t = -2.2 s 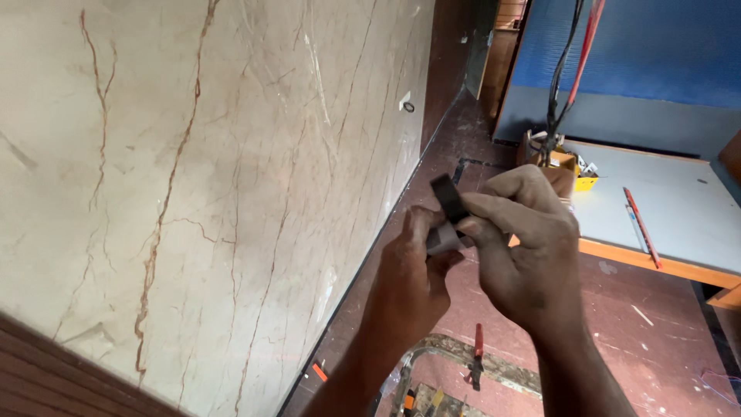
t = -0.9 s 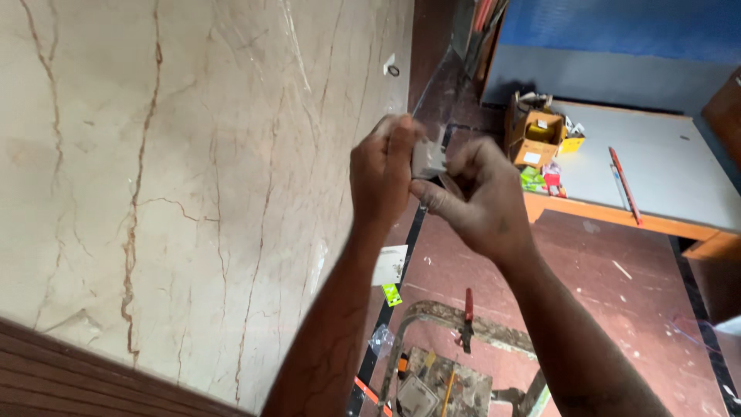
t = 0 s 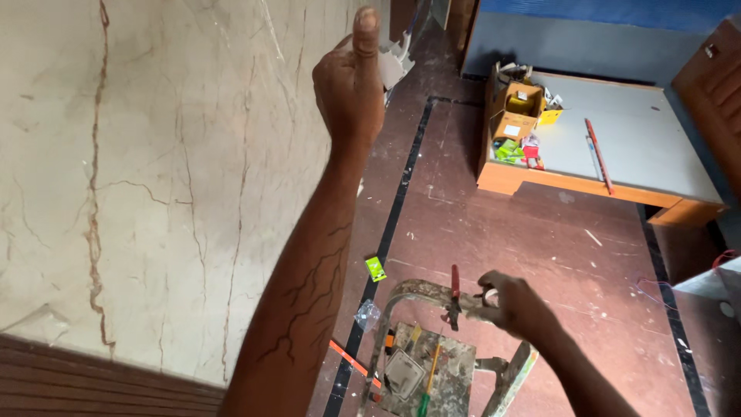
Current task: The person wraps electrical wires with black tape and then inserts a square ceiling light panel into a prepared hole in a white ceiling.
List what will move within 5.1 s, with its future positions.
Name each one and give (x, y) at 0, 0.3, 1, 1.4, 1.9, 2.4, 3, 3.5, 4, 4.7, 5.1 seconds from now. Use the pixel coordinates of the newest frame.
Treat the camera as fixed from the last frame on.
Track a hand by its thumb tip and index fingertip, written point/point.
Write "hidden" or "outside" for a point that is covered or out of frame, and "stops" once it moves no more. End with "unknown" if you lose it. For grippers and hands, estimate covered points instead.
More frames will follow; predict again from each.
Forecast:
black electrical tape roll: (491, 298) (436, 365) (428, 348) hidden hidden hidden hidden hidden hidden hidden hidden
small grey LED driver box: (393, 65) (375, 154) hidden hidden hidden hidden hidden hidden hidden hidden hidden
red and black wire bundle: hidden hidden (452, 32) outside outside outside outside outside hidden hidden outside
square white light panel: (334, 281) (330, 282) (370, 271) hidden hidden hidden hidden hidden hidden hidden hidden
left hand: (368, 15)/(371, 79) (363, 127)/(375, 144) (442, 147)/(434, 167) (469, 94)/(468, 83) outside outside outside outside unknown
right hand: (456, 309)/(470, 285) (411, 380)/(432, 342) (443, 73)/(471, 50) outside outside unknown

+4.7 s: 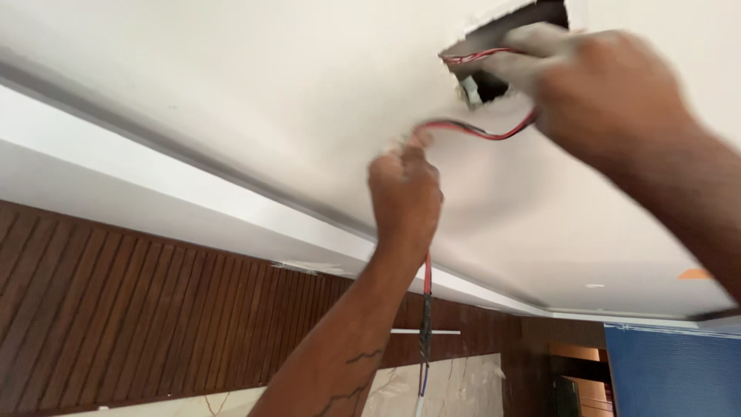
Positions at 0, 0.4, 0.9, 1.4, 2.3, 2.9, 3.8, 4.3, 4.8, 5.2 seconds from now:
small grey LED driver box: hidden hidden hidden (503, 233) (487, 95) hidden hidden hidden hidden hidden
red and black wire bundle: (457, 126) (476, 146) (510, 216) (499, 75) hidden hidden hidden hidden hidden hidden
square white light panel: hidden hidden hidden hidden (563, 398) (500, 220) (486, 152) (451, 166) (480, 101) (479, 119)
left hand: (412, 142)/(433, 146) (488, 152)/(505, 172) (519, 21)/(548, 65) (523, 218)/(533, 256) (492, 91)/(510, 150) (504, 143)/(478, 175) (474, 109)/(471, 132) (467, 99)/(456, 106) (433, 63)/(422, 87) (472, 37)/(449, 63)
right hand: (543, 88)/(509, 72) (520, 87)/(527, 78) (479, 262)/(496, 228) (486, 103)/(476, 120) (499, 102)/(498, 107) (485, 90)/(481, 95) (520, 168)/(517, 153) (468, 178)/(467, 162) (491, 117)/(503, 114) (483, 132)/(494, 132)

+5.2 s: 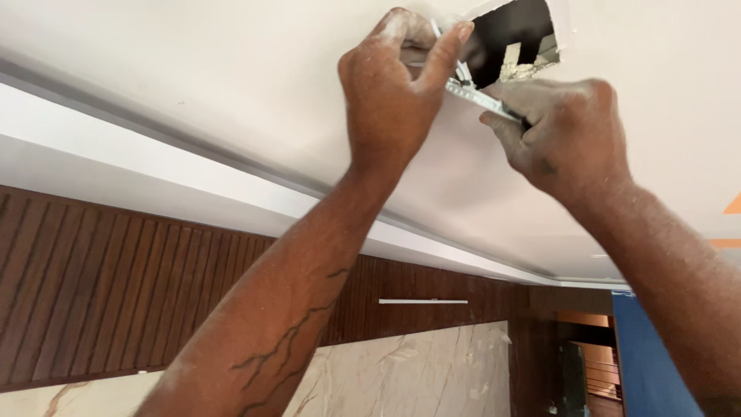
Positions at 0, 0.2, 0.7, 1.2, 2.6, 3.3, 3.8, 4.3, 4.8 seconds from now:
square white light panel: (477, 100) (491, 112) (489, 62) (498, 62) (501, 60) (495, 58) (493, 53) (499, 53) (491, 53)
left hand: (468, 19)/(446, 44) (536, 34)/(516, 38) (488, 52)/(471, 29) (486, 37)/(458, 44) (469, 40)/(439, 33) (440, 60)/(420, 56) (430, 59)/(388, 86) (472, 69)/(428, 81) (478, 67)/(434, 91)
right hand: (482, 112)/(494, 112) (487, 117)/(494, 113) (502, 84)/(534, 63) (495, 87)/(514, 75) (557, 46)/(553, 45) (567, 35)/(573, 34) (556, 57)/(590, 41) (549, 67)/(584, 70) (548, 75)/(586, 72)

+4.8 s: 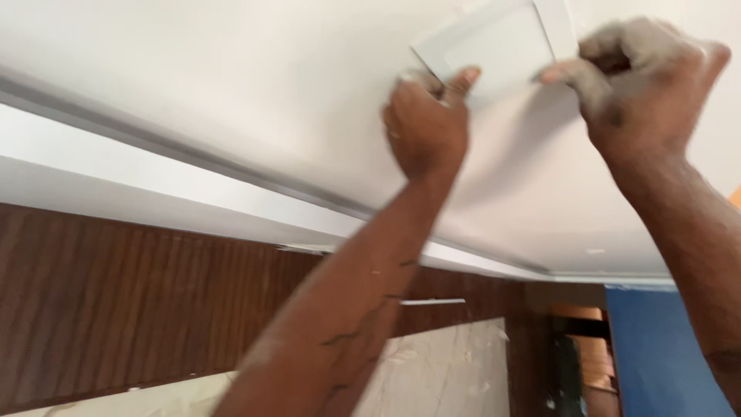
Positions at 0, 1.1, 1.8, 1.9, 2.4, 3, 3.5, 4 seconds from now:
square white light panel: (496, 49) (471, 37) (480, 53) (482, 49) (490, 40) (519, 33) (534, 34) (545, 19)
left hand: (482, 64)/(436, 90) (458, 72)/(415, 95) (450, 72)/(387, 71) (443, 60)/(385, 65) (431, 44)/(406, 58) (429, 40)/(433, 34) (449, 29)/(449, 24) (487, 81)/(474, 54)
right hand: (555, 71)/(594, 68) (527, 62)/(573, 78) (543, 67)/(584, 89) (547, 65)/(592, 83) (540, 56)/(581, 50) (616, 33)/(619, 37) (642, 40)/(631, 34) (656, 45)/(644, 30)

